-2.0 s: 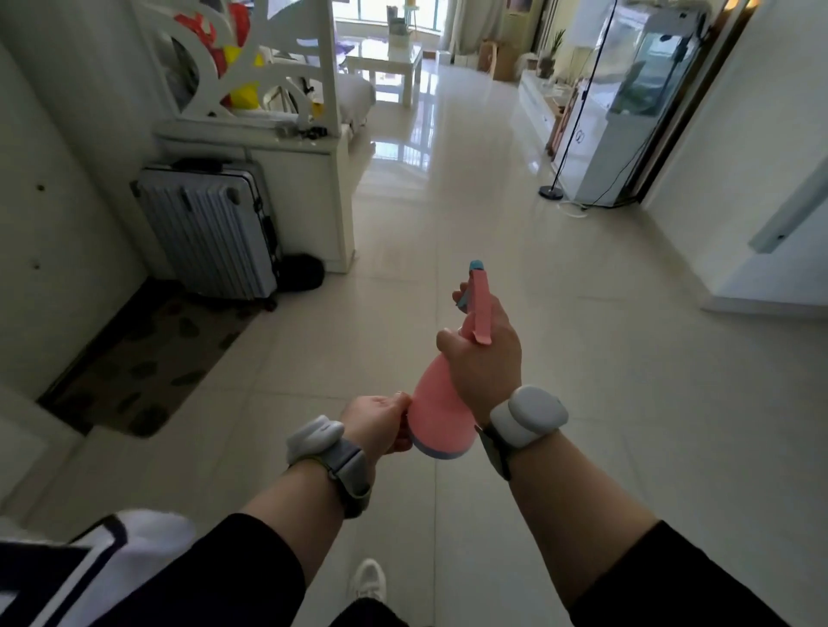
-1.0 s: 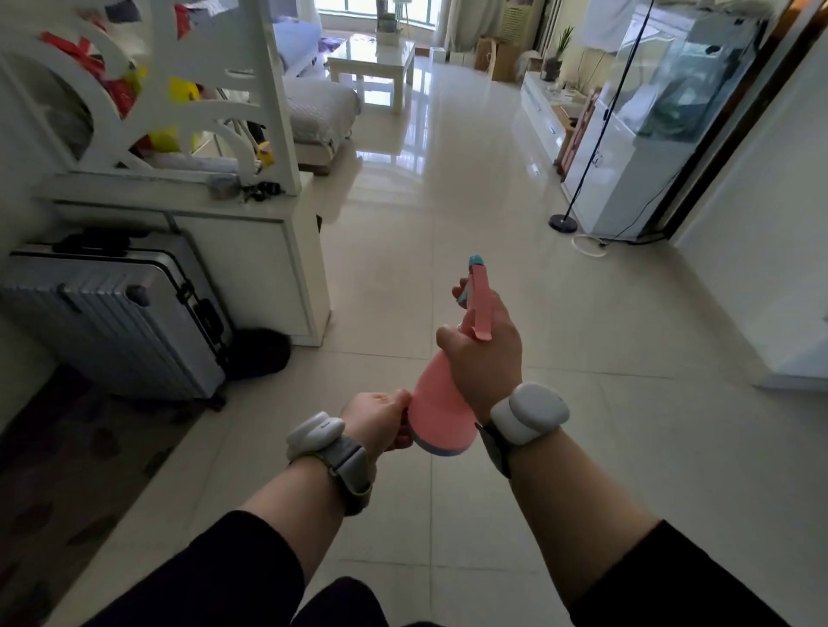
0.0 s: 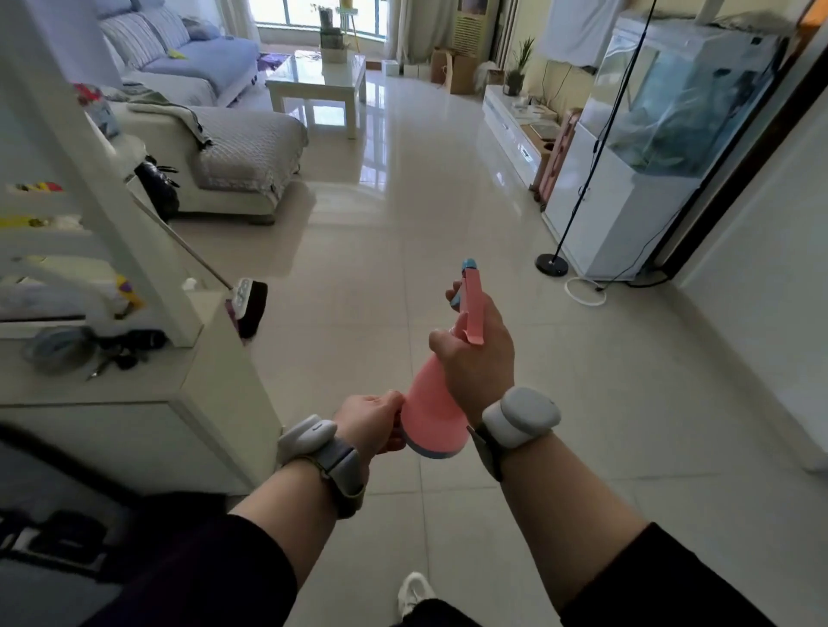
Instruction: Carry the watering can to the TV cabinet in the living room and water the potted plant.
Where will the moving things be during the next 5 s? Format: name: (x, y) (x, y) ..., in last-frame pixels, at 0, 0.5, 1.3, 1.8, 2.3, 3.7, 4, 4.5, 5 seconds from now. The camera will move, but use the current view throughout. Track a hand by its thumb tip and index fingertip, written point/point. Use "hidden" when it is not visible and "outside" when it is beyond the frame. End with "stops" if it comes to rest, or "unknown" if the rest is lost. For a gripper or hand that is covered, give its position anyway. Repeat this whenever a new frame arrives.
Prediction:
pink spray bottle with blue base: (442, 385) (427, 247) (421, 146) (423, 112) (413, 87) (417, 47) (426, 42) (440, 36) (444, 30)
left hand: (399, 399)/(412, 414) (398, 264)/(407, 276) (402, 162)/(405, 164) (409, 126)/(413, 129) (400, 100)/(404, 105) (408, 58)/(410, 58) (418, 53)/(420, 55) (432, 46)/(433, 49) (437, 39)/(439, 45)
right hand: (443, 332)/(452, 289) (423, 206)/(429, 181) (421, 118)/(425, 106) (423, 91)/(425, 79) (413, 66)/(417, 59) (418, 31)/(421, 25) (426, 28)/(430, 18) (439, 23)/(443, 13) (444, 17)/(447, 8)

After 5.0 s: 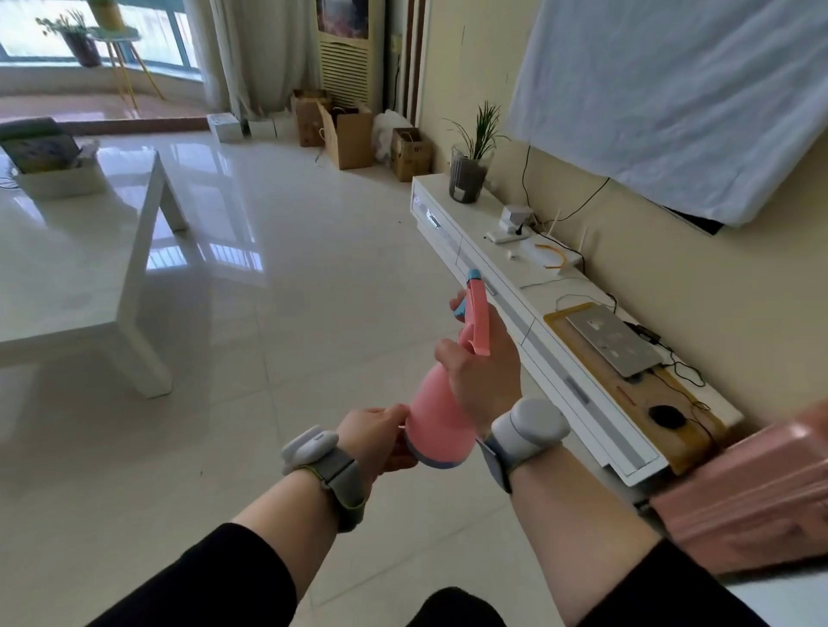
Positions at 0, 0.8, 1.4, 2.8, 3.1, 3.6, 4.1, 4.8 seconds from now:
pink spray bottle with blue base: (446, 394) (456, 209) (441, 147) (457, 110) (461, 114) (467, 123) stops
left hand: (406, 410)/(417, 425) (427, 224)/(434, 233) (415, 161)/(416, 168) (458, 103)/(455, 111) (462, 103)/(459, 111) (469, 115)/(465, 125) stops
right hand: (439, 342)/(451, 293) (458, 171)/(463, 156) (444, 126)/(449, 117) (459, 99)/(461, 97) (463, 105)/(467, 105) (469, 117)/(471, 116) stops

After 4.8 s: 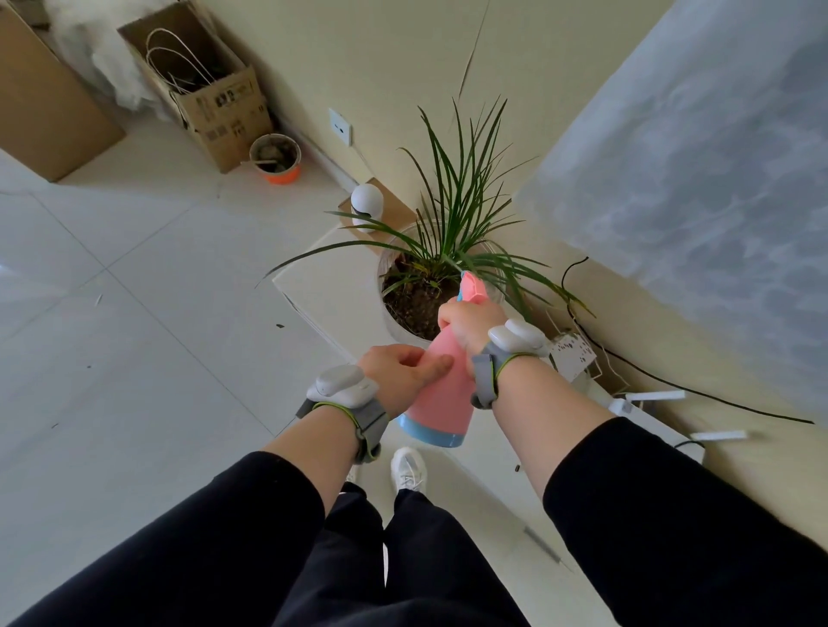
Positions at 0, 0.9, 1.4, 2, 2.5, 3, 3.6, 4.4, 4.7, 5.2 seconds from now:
pink spray bottle with blue base: (449, 375) (473, 373) (474, 396) (460, 401) (452, 351) (441, 337) (501, 321) (489, 337) (449, 352) (399, 365)
left hand: (449, 351)/(435, 349) (479, 356)/(461, 345) (481, 380)/(459, 370) (465, 387)/(444, 378) (454, 366)/(433, 344) (442, 354)/(420, 324) (492, 340)/(473, 318) (486, 357)/(465, 336) (448, 375)/(430, 351) (394, 382)/(384, 357)
right hand: (447, 325)/(455, 319) (472, 318)/(486, 319) (472, 341)/(486, 346) (465, 350)/(475, 347) (442, 299)/(454, 295) (435, 285)/(447, 281) (480, 268)/(485, 265) (469, 286)/(480, 271) (426, 300)/(435, 293) (387, 314)/(397, 307)

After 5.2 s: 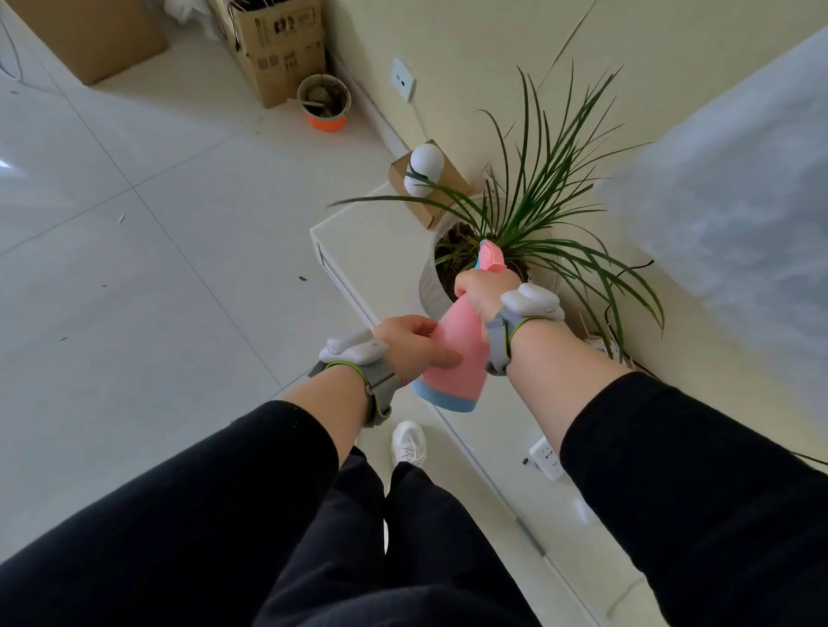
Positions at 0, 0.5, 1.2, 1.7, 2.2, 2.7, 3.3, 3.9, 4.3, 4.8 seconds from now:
pink spray bottle with blue base: (461, 340) (432, 346) (436, 367) (463, 363) (469, 356) (462, 371) (438, 379) (451, 356) (458, 353) (311, 267)
left hand: (458, 357)/(445, 329) (426, 363)/(418, 336) (432, 379)/(424, 343) (458, 375)/(452, 339) (464, 369)/(455, 333) (462, 384)/(452, 346) (444, 388)/(420, 357) (456, 370)/(429, 334) (457, 373)/(436, 337) (263, 287)/(278, 281)
right hand: (456, 285)/(464, 279) (439, 296)/(445, 299) (461, 341)/(468, 343) (488, 341)/(499, 338) (492, 330)/(499, 323) (488, 349)/(506, 344) (445, 331)/(458, 331) (455, 306)/(472, 307) (464, 303)/(469, 282) (293, 183)/(314, 157)

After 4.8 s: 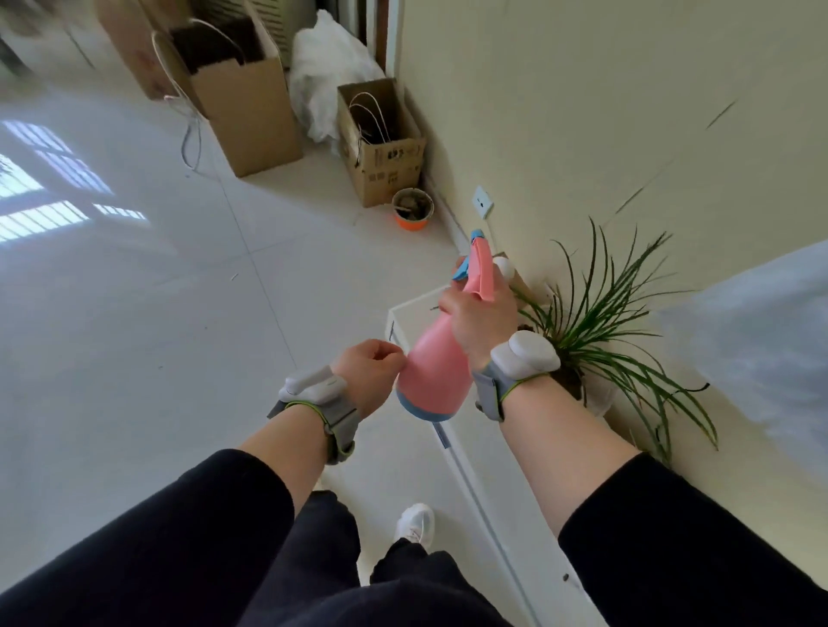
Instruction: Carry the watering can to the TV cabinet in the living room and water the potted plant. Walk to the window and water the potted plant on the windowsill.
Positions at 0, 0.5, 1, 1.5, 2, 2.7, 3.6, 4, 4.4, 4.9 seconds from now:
pink spray bottle with blue base: (442, 349) (160, 196) outside outside outside outside outside outside outside outside
left hand: (399, 357)/(406, 354) (128, 218)/(151, 253) outside outside outside outside outside outside outside outside
right hand: (450, 295)/(470, 282) (125, 116)/(143, 98) outside outside outside outside outside outside outside outside

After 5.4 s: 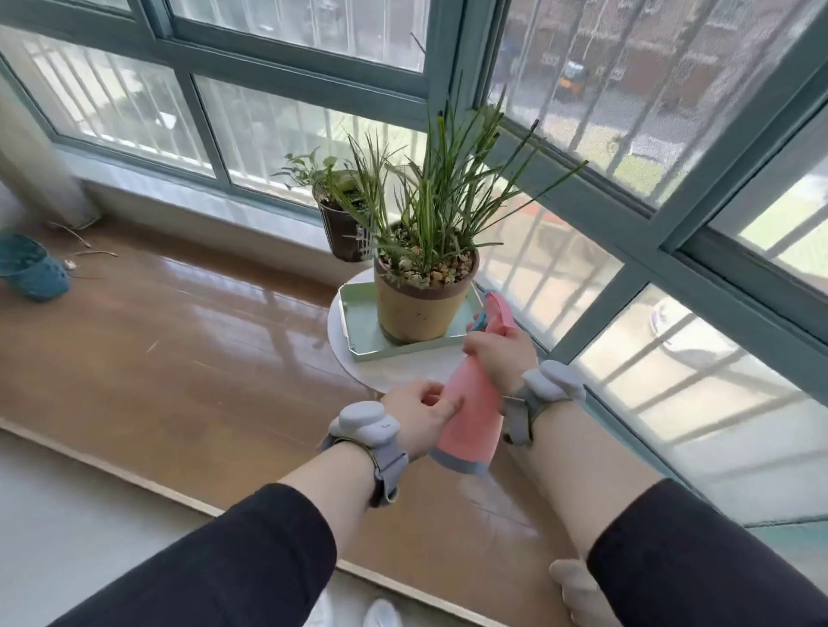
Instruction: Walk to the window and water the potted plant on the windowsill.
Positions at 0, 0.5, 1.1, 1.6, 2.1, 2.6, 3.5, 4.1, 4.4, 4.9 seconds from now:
pink spray bottle with blue base: (474, 399) (469, 357) (470, 354) (420, 373) (332, 370) (297, 354) (294, 303) (244, 259) (231, 240) (256, 218)
left hand: (461, 387)/(455, 390) (459, 346)/(449, 349) (460, 342)/(450, 343) (409, 355)/(403, 361) (316, 349)/(319, 360) (283, 331)/(295, 333) (303, 275)/(301, 291) (254, 232)/(261, 250) (246, 213)/(253, 232) (271, 190)/(272, 209)
right hand: (464, 346)/(465, 343) (458, 313)/(465, 314) (460, 312)/(465, 310) (419, 329)/(429, 327) (352, 324)/(372, 304) (317, 309)/(339, 305) (334, 274)/(343, 279) (286, 239)/(300, 247) (278, 222)/(295, 221) (299, 204)/(318, 212)

